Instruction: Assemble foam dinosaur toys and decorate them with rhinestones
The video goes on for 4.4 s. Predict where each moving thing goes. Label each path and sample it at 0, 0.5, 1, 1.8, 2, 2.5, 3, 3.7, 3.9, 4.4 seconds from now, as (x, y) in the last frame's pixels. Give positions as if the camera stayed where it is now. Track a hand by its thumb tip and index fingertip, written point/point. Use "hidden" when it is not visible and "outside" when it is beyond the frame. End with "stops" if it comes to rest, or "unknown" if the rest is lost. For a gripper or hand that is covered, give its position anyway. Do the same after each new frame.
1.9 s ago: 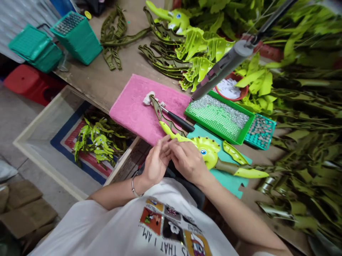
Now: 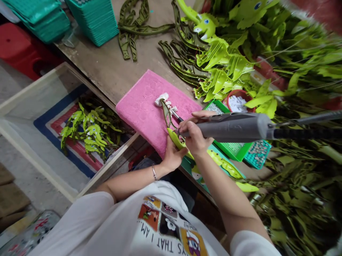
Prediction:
green dinosaur toy bow: (198, 164) (198, 165) (203, 166) (204, 169) (209, 168) (207, 166) (221, 170) (222, 169) (225, 171) (215, 165)
grey electric screwdriver: (230, 128) (203, 119) (280, 164) (242, 157) (301, 180) (273, 181) outside (297, 183) outside (292, 220)
left hand: (193, 147)/(178, 135) (192, 147)/(179, 137) (189, 144)/(177, 139) (190, 143)/(177, 139) (190, 144)/(177, 138) (189, 144)/(178, 135) (191, 144)/(178, 136) (190, 144)/(178, 133) (182, 152)/(174, 144) (201, 174)/(196, 165)
right hand: (189, 123)/(184, 130) (166, 126)/(172, 127) (221, 147)/(214, 151) (192, 149)/(199, 144) (224, 154)/(225, 146) (215, 160)/(222, 159) (271, 177)/(258, 177) (239, 169)/(245, 165) (272, 185)/(281, 176) (226, 187)/(219, 189)

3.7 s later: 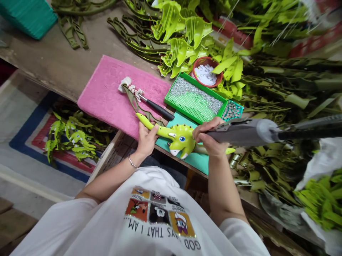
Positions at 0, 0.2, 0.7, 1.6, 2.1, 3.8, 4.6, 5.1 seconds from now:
green dinosaur toy bow: (183, 139) (184, 140) (182, 139) (187, 137) (174, 129) (169, 131) (153, 122) (149, 122)
grey electric screwdriver: (243, 133) (281, 155) (239, 166) (280, 113) (244, 96) hidden (228, 89) (225, 86)
left hand: (159, 125)/(149, 117) (153, 134)/(147, 129) (179, 151)/(173, 144) (180, 154)/(180, 127) (159, 145)/(167, 118) (172, 143)/(173, 117) (160, 141)/(158, 110) (175, 143)/(173, 125)
right hand: (200, 135)/(205, 130) (221, 140)/(227, 130) (190, 155)/(186, 159) (240, 101)/(240, 101) (218, 90)/(220, 95) unknown

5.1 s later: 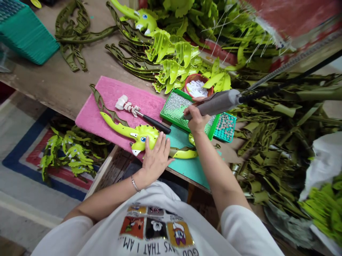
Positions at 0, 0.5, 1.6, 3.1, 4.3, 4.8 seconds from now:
grey electric screwdriver: (215, 104) (214, 104) hidden (231, 168) (232, 110) (290, 159)
left hand: (173, 157)/(170, 139) (173, 155)/(169, 140) (173, 156)/(169, 140) (176, 155)/(169, 140) (174, 155)/(169, 139) (177, 156)/(192, 150)

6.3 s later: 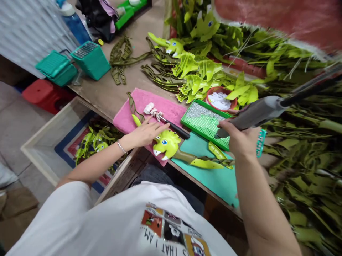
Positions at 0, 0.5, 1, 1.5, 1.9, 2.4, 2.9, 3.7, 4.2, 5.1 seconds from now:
green dinosaur toy bow: (167, 144) (129, 151) (135, 150) (135, 152) (137, 151) (137, 151) (132, 152) (120, 147) (141, 115) (147, 126)
grey electric screwdriver: (251, 116) (243, 112) (211, 94) stops
cloth-wrapped hammer with black handle: (167, 122) (167, 122) (163, 122) (165, 122) (156, 144) (161, 138) (180, 122) (179, 124) (183, 126) (183, 126)
left hand: (151, 134)/(167, 125) (118, 157)/(117, 146) (130, 160)/(127, 145) (131, 163)/(127, 148) (130, 163)/(130, 146) (129, 163)/(130, 146) (122, 162)/(125, 146) (124, 156)/(125, 150) (148, 129)/(149, 133) (157, 140)/(158, 144)
right hand: (219, 120)/(228, 118) (211, 114)/(223, 109) (169, 128)/(165, 118) (162, 128)/(159, 113) (158, 150)/(151, 141) (163, 146)/(156, 134) (176, 133)/(175, 118) (187, 129)/(180, 125) (218, 100)/(215, 100) (220, 96)/(224, 95)

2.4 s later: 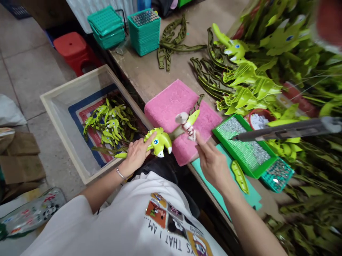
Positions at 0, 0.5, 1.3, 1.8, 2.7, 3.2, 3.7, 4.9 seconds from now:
green dinosaur toy bow: (159, 142) (155, 141) (147, 132) (192, 110) (190, 123) (187, 129) (184, 134) hidden
cloth-wrapped hammer with black handle: (196, 139) (220, 130) (212, 131) (216, 134) stops
left hand: (147, 150)/(153, 134) (143, 147)/(151, 132) (151, 142)/(149, 136) (193, 127)/(189, 131) (197, 141)/(193, 144) unknown
right hand: (198, 148)/(194, 133) (213, 140)/(217, 125) (224, 140)/(216, 133) (261, 122)/(257, 120) (272, 119)/(276, 119) (207, 152)/(207, 153) (183, 151)/(183, 152) (194, 159)/(191, 158)

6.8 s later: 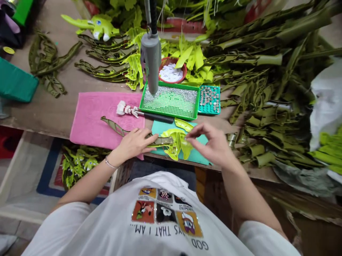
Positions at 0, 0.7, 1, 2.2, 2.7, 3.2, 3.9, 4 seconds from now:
green dinosaur half shell with olive limb: (168, 142) (178, 141) (177, 141) (167, 143) (170, 144) (171, 141) (176, 141) (175, 141)
left hand: (156, 147)/(156, 135) (160, 146)/(161, 135) (160, 145)/(161, 135) (169, 160)/(160, 149) (170, 153)/(169, 149) (172, 147)/(172, 142) (173, 149)/(180, 141) (174, 149)/(180, 141)
right hand: (190, 136)/(192, 134) (212, 114)/(209, 112) (213, 102)/(212, 100) (167, 148)/(160, 148) (181, 146)/(175, 145) (178, 148)/(173, 144) (178, 150)/(177, 149) (177, 150)/(177, 150)

